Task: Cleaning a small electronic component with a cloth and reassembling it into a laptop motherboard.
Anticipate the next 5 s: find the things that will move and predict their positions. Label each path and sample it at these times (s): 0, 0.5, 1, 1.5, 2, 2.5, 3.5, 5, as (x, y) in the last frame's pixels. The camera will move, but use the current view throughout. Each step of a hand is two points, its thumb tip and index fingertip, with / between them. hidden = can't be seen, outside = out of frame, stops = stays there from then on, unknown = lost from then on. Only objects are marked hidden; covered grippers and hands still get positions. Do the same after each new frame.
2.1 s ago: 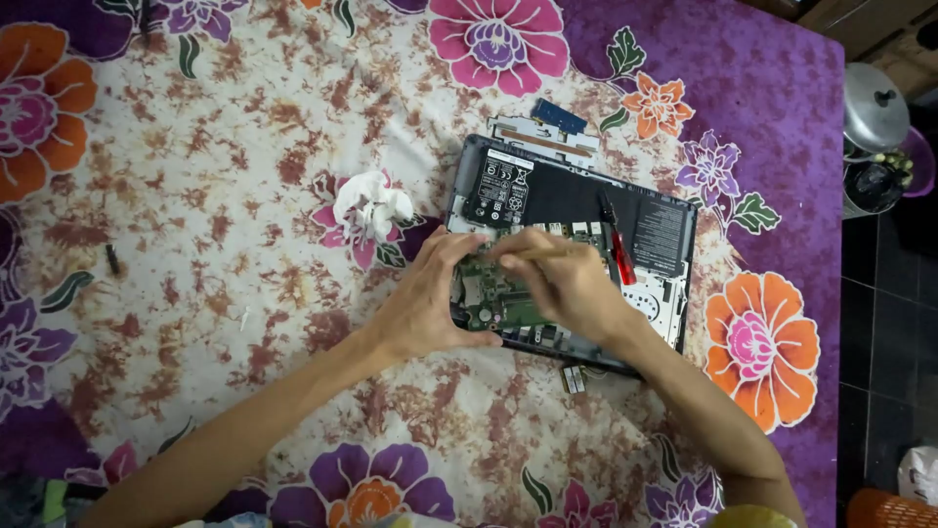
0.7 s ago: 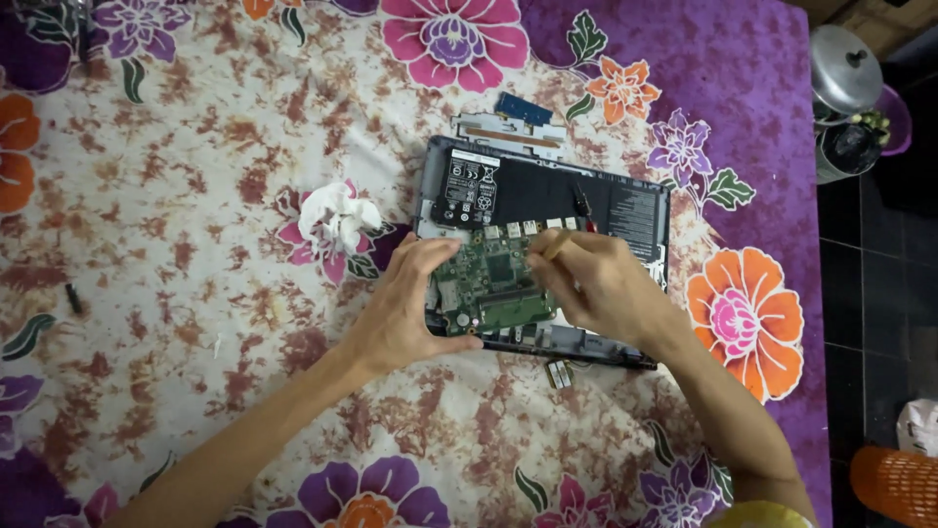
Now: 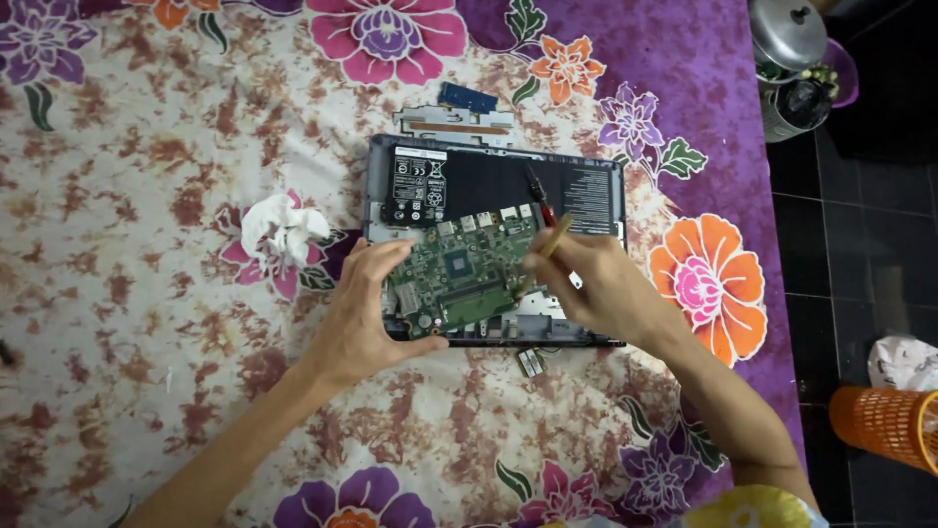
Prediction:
wooden-handled brush: (550, 245) (589, 231) (597, 213) (573, 229) (542, 240) (527, 242) (524, 269) (341, 241)
left hand: (447, 339)/(412, 245) (448, 340)/(414, 247) (448, 340)/(414, 249) (448, 340)/(414, 253) (448, 340)/(414, 250) (448, 340)/(414, 252) (448, 343)/(415, 251) (367, 208)/(372, 194)
right hand: (524, 266)/(528, 275) (569, 239)/(567, 247) (571, 210)/(570, 229) (545, 231)/(536, 241) (513, 245)/(515, 263) (504, 247)/(503, 267) (503, 283)/(513, 293) (245, 217)/(228, 211)

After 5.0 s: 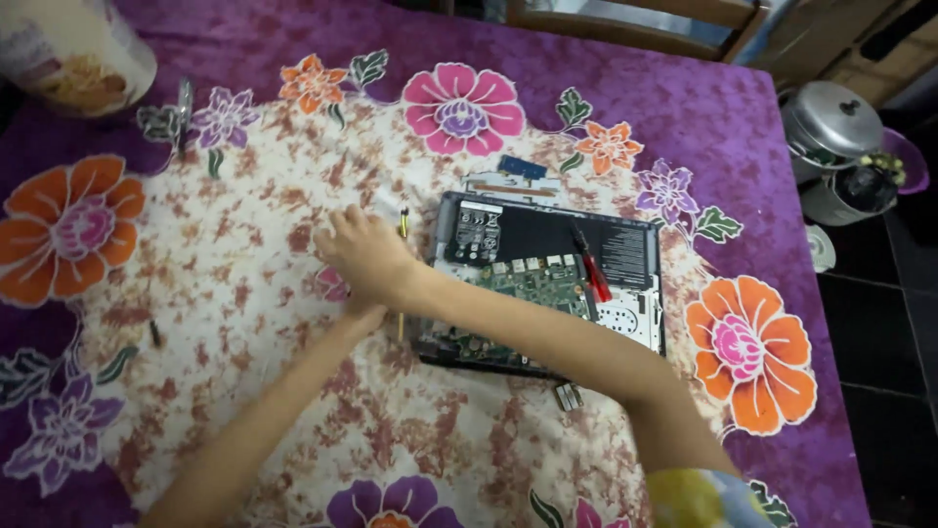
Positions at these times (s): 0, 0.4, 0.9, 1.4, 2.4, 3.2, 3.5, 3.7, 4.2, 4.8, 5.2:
crumpled white cloth: hidden (341, 243) (594, 204) (675, 203) (601, 226) (609, 217) (606, 223) (636, 195) (618, 216) (631, 194) (642, 191)
blue RAM module: (522, 167) (522, 167) (522, 167) (541, 170) (579, 184) (589, 195) (585, 190) (594, 218) (589, 196) (589, 220) (591, 219)
left hand: (438, 245)/(442, 235) (441, 248)/(449, 222) (502, 188)/(527, 166) (513, 180)/(531, 163) (566, 197)/(561, 179) (571, 211)/(570, 188) (565, 198)/(564, 179) (574, 223)/(577, 199) (568, 210)/(568, 189) (573, 226)/(575, 206) (572, 222)/(574, 204)
right hand: (342, 248)/(330, 242) (348, 237)/(324, 224) (619, 211)/(609, 158) (707, 205)/(676, 177) (595, 240)/(585, 219) (589, 244)/(594, 216) (590, 254)/(596, 224) (607, 218)/(618, 196) (601, 240)/(599, 213) (604, 211)/(619, 186) (606, 207)/(621, 186)

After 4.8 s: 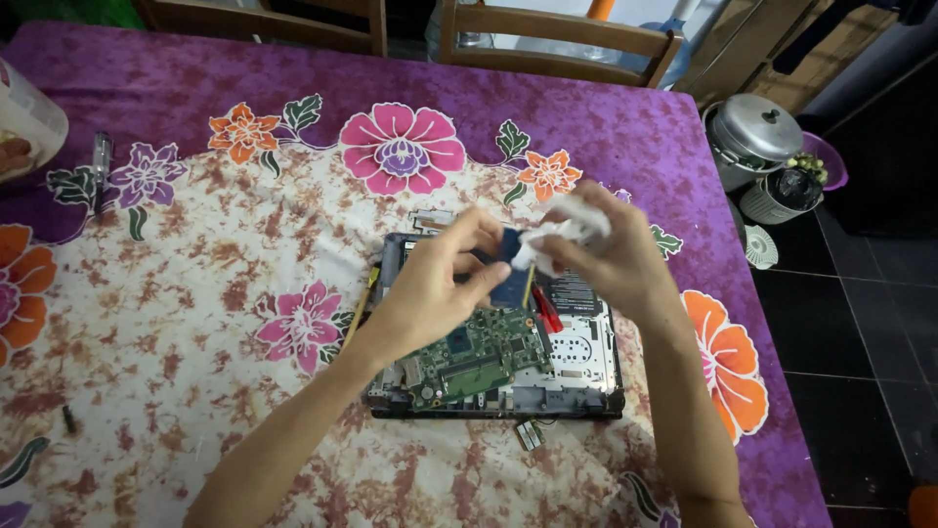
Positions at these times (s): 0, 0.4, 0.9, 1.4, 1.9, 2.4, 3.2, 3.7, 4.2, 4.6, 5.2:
crumpled white cloth: (561, 232) (570, 229) (615, 201) (543, 244) (516, 277) (556, 248) (562, 247) (554, 264) (556, 267) (547, 256) (549, 250)
blue RAM module: (511, 270) (513, 269) (512, 258) (500, 236) (508, 238) (517, 255) (519, 259) (516, 245) (506, 237) stops
left hand: (508, 268)/(507, 248) (506, 265)/(506, 247) (501, 257)/(499, 236) (490, 235)/(480, 196) (495, 244)/(487, 203) (507, 261)/(508, 224) (511, 267)/(507, 231) (509, 251)/(502, 226) (499, 246)/(489, 213) (497, 244)/(485, 212) (495, 254)/(488, 217)
right hand: (537, 250)/(548, 225) (538, 247)/(549, 225) (587, 210)/(608, 191) (563, 246)/(522, 218) (527, 278)/(537, 253) (535, 249)/(553, 227) (548, 248)/(568, 235) (538, 266)/(555, 252) (531, 268)/(545, 255) (527, 259)/(542, 241) (528, 250)/(541, 238)

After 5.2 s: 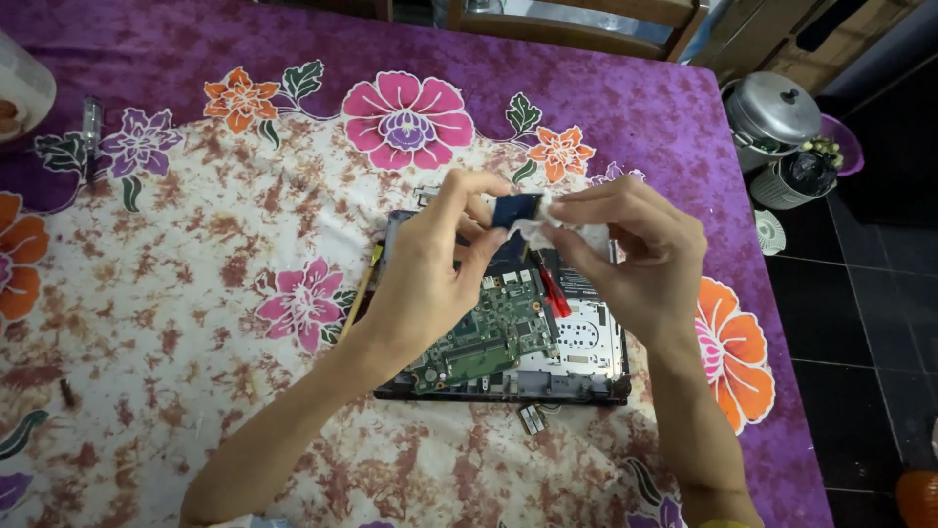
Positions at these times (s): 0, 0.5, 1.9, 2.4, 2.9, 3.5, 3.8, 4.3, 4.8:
crumpled white cloth: (564, 230) (562, 244) (550, 245) (473, 241) (485, 235) (485, 251) (517, 272) (520, 265) (527, 259)
blue RAM module: (517, 211) (519, 216) (462, 216) (482, 258) (487, 239) (496, 239) (501, 236) (503, 246) (498, 244)
left hand: (506, 233)/(500, 194) (508, 237)/(504, 203) (440, 169)/(486, 175) (466, 202)/(506, 223) (474, 190)/(523, 188) (486, 199)/(530, 205) stops
right hand: (542, 230)/(557, 218) (536, 244)/(549, 231) (542, 248)/(528, 232) (485, 264)/(471, 256) (498, 245)/(481, 241) (493, 263)/(481, 258) (486, 269)/(485, 258) (502, 265)/(497, 257) (505, 262)/(497, 257)

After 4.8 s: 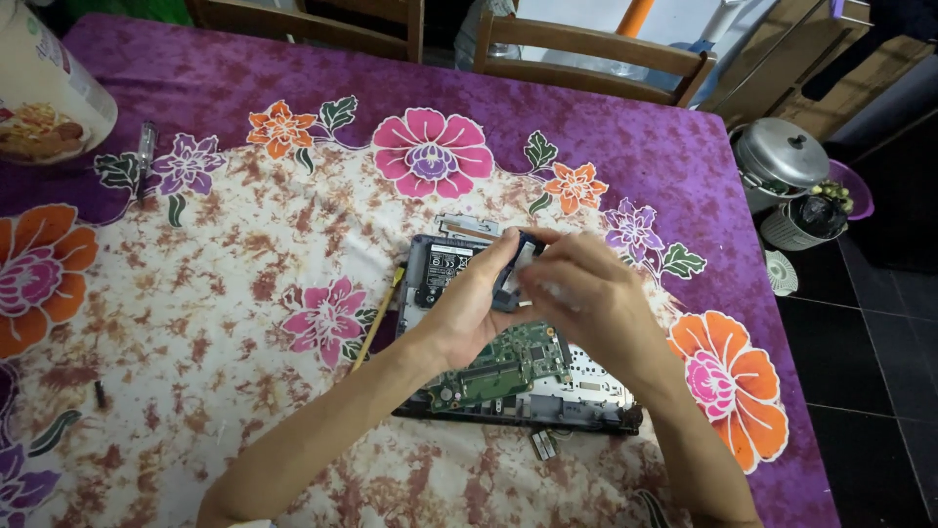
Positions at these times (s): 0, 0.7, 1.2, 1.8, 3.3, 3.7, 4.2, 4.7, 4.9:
crumpled white cloth: (545, 285) (530, 281) (515, 282) (534, 261) (538, 257) (537, 259) (513, 281) (538, 256) (549, 281)
left hand: (511, 229)/(549, 239) (513, 229)/(553, 235) (518, 233)/(558, 235) (525, 224)/(547, 229) (522, 232)/(555, 240) (522, 235)/(560, 254) (520, 230)/(548, 267) (525, 229)/(560, 255) (529, 248)/(562, 234)
right hand: (524, 286)/(517, 281) (521, 281)/(518, 276) (515, 302)/(507, 301) (533, 276)/(524, 271) (542, 274)/(535, 269) (538, 281)/(528, 278) (520, 302)/(515, 297) (546, 274)/(534, 269) (552, 289)/(542, 281)

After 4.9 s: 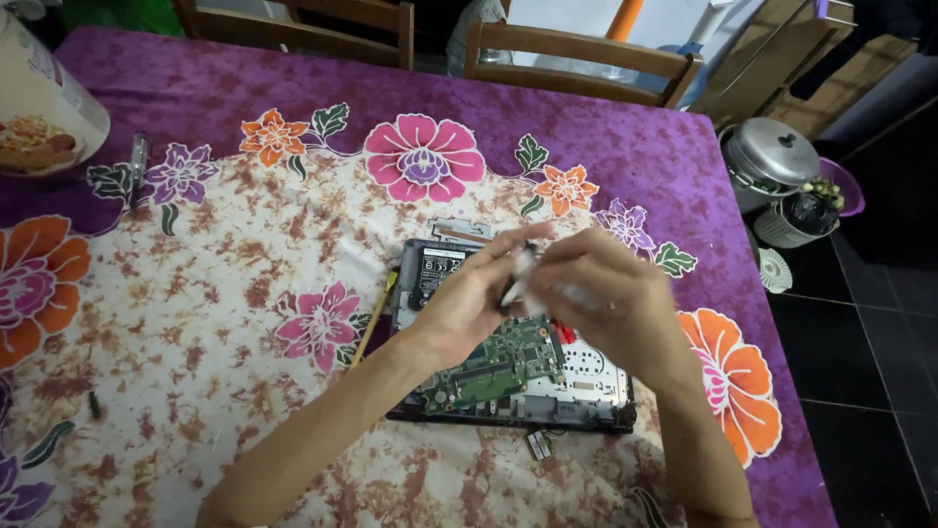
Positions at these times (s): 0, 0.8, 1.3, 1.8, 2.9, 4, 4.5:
crumpled white cloth: (536, 282) (506, 281) (532, 278) (497, 322) (339, 317) stops
blue RAM module: (516, 279) (504, 303) (503, 317) (492, 323) (452, 342) (486, 388) (486, 388)
left hand: (518, 251)/(551, 236) (525, 264)/(557, 230) (516, 277)/(540, 286) (498, 271)/(538, 295) (444, 353)/(451, 340) (469, 408)/(462, 371) (470, 405)/(457, 363)
right hand: (541, 290)/(530, 282) (516, 308)/(508, 307) (541, 276)/(532, 274) (511, 311)/(505, 318) (475, 362)/(458, 352) (527, 398)/(511, 392) (524, 394)/(511, 390)

